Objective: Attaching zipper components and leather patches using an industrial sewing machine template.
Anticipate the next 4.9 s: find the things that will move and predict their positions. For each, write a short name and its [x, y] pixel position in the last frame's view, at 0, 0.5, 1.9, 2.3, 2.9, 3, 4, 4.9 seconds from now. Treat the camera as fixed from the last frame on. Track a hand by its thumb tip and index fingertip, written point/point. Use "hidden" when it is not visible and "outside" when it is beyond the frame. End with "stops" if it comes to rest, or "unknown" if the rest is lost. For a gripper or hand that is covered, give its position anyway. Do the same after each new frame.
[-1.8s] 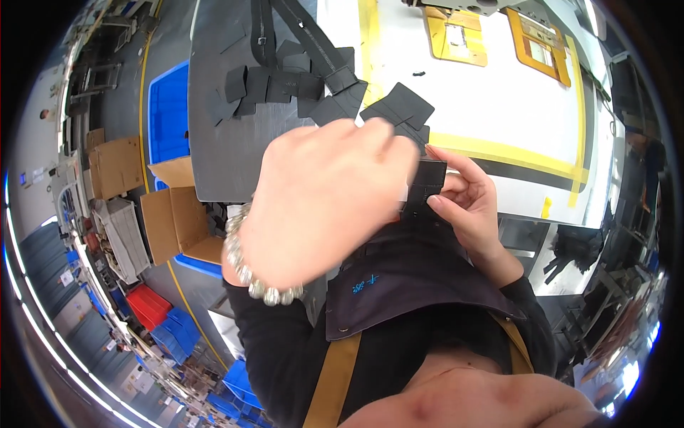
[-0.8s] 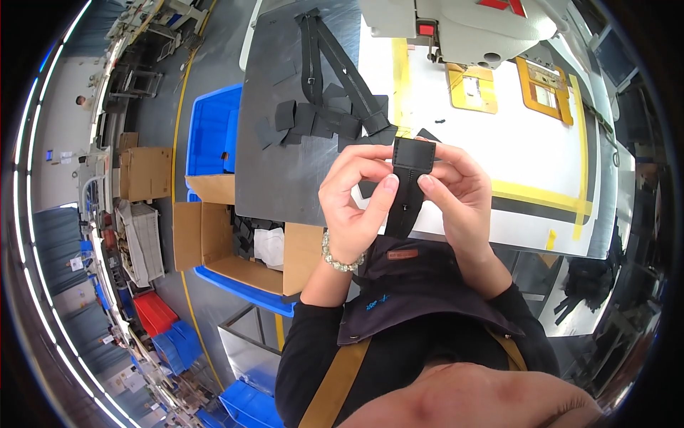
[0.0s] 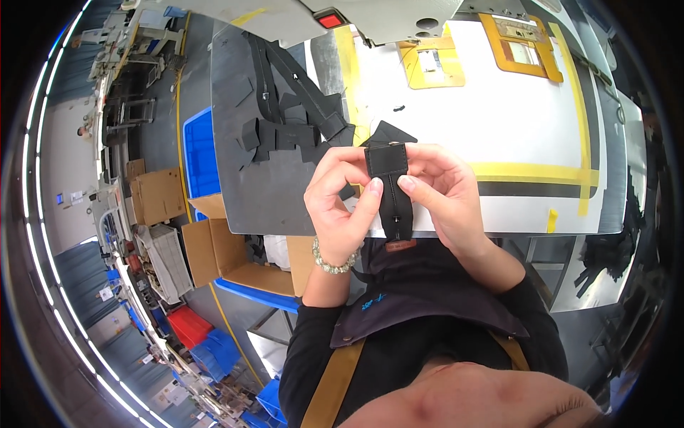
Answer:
black zipper with leather end patch: [392, 193] [407, 193] [409, 195] [409, 195] [409, 194] [414, 197] [387, 195] [393, 195]
left hand: [377, 182]/[369, 185] [392, 186]/[383, 186] [396, 187]/[388, 191] [396, 188]/[388, 190] [393, 189]/[386, 192] [398, 189]/[392, 192] [373, 185]/[394, 170] [369, 188]/[399, 174]
right hand: [403, 184]/[398, 147] [422, 196]/[416, 158] [425, 200]/[420, 163] [425, 200]/[422, 163] [426, 200]/[423, 163] [426, 201]/[423, 165] [415, 207]/[403, 183] [423, 202]/[415, 186]

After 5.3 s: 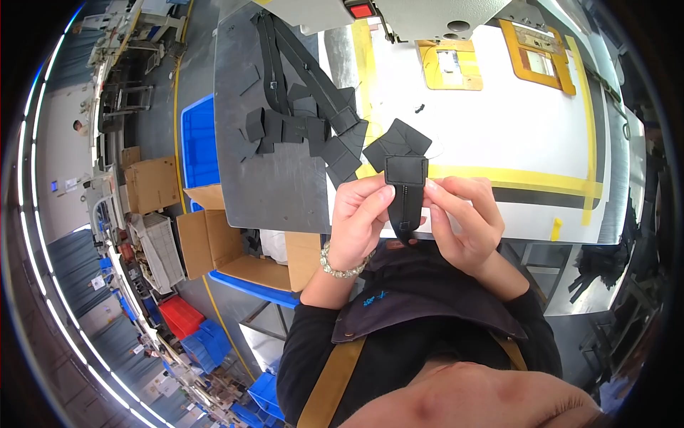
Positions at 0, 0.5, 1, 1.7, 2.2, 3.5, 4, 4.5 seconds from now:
black zipper with leather end patch: [406, 197] [420, 179] [452, 202] [434, 208] [420, 216] [424, 206] stops
black zipper with leather end patch: [273, 71] [273, 71] [273, 71] [336, 208] [373, 213] [376, 212] stops
left hand: [385, 188]/[415, 177] [415, 203]/[413, 162] [331, 144]/[328, 109] [342, 177]/[323, 193] [376, 184]/[370, 194] [376, 184]/[371, 188] [378, 185]/[371, 192] [380, 188]/[373, 193]
right hand: [436, 202]/[431, 184] [425, 214]/[428, 179] [462, 176]/[462, 139] [450, 180]/[437, 164] [411, 194]/[406, 170] [427, 184]/[450, 132] stops

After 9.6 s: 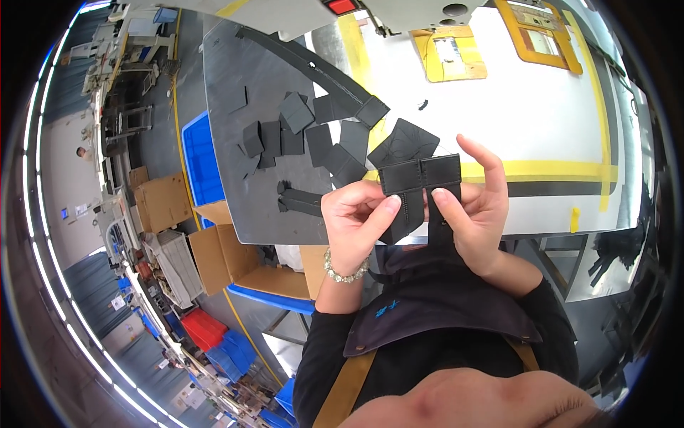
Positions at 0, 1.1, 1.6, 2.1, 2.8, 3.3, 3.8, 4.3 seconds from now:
black zipper with leather end patch: [402, 224] [401, 225] [385, 223] [382, 227] [384, 223] stops
black zipper with leather end patch: [313, 66] [313, 66] [305, 60] [307, 69] [327, 115] [328, 119] [331, 122] [335, 124]
left hand: [396, 199]/[389, 203] [406, 198]/[399, 198] [360, 114]/[368, 76] [357, 90]/[343, 79] [340, 92]/[340, 94] [336, 91]/[341, 99] [339, 95]/[342, 104] [343, 94]/[345, 100]

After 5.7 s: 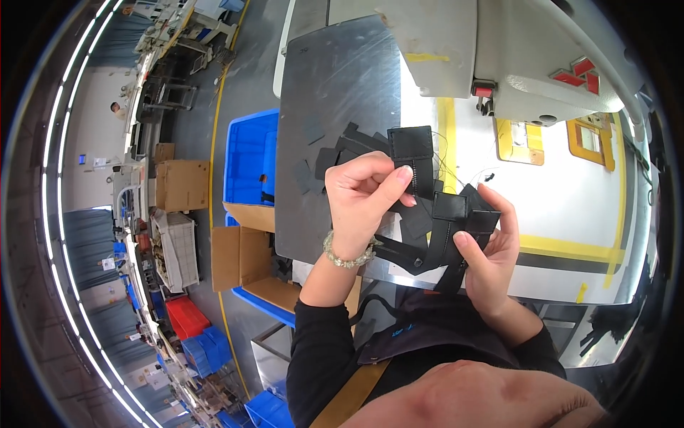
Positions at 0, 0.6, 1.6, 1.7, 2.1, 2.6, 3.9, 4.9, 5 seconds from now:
black zipper with leather end patch: [408, 163] [412, 165] [417, 165] [418, 166] [420, 168] [420, 168] [420, 168] [425, 172] [427, 173]
left hand: [405, 170]/[401, 180] [407, 172]/[405, 182] [412, 174]/[411, 178] [414, 176]/[411, 179] [416, 178]/[411, 182] [416, 179]/[410, 185] [416, 177]/[411, 183] [419, 184]/[412, 181] [421, 185]/[414, 181]
right hand: [457, 236]/[481, 186] [456, 239]/[478, 189] [457, 239]/[481, 191] [458, 239]/[481, 190] [459, 239]/[482, 192] [459, 239]/[481, 194] [460, 240]/[482, 196] [459, 240]/[474, 220] [460, 241]/[476, 221]

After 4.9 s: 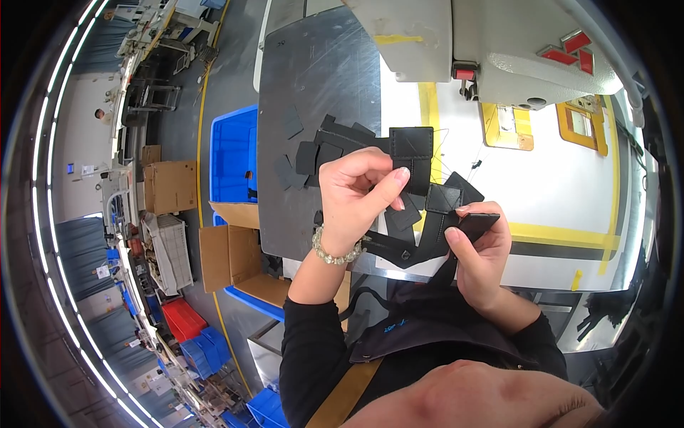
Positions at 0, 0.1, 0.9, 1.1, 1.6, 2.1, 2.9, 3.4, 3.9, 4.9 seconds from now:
black zipper with leather end patch: [409, 163] [411, 164] [406, 144] [408, 142] [389, 119] [371, 83] stops
left hand: [403, 175]/[396, 172] [405, 177]/[398, 172] [384, 171]/[404, 166] [384, 171]/[403, 165] [391, 153]/[405, 125] [430, 210]/[415, 204] [431, 217]/[417, 210] [430, 221]/[412, 218] [430, 220]/[420, 216] [432, 213]/[426, 211]
right hand: [447, 232]/[463, 211] [449, 233]/[465, 211] [452, 228]/[466, 208] [451, 229]/[465, 209] [449, 232]/[463, 210] [447, 229]/[463, 204] [447, 226]/[465, 199] [448, 228]/[466, 198] [448, 227]/[468, 196] [450, 223]/[468, 192]

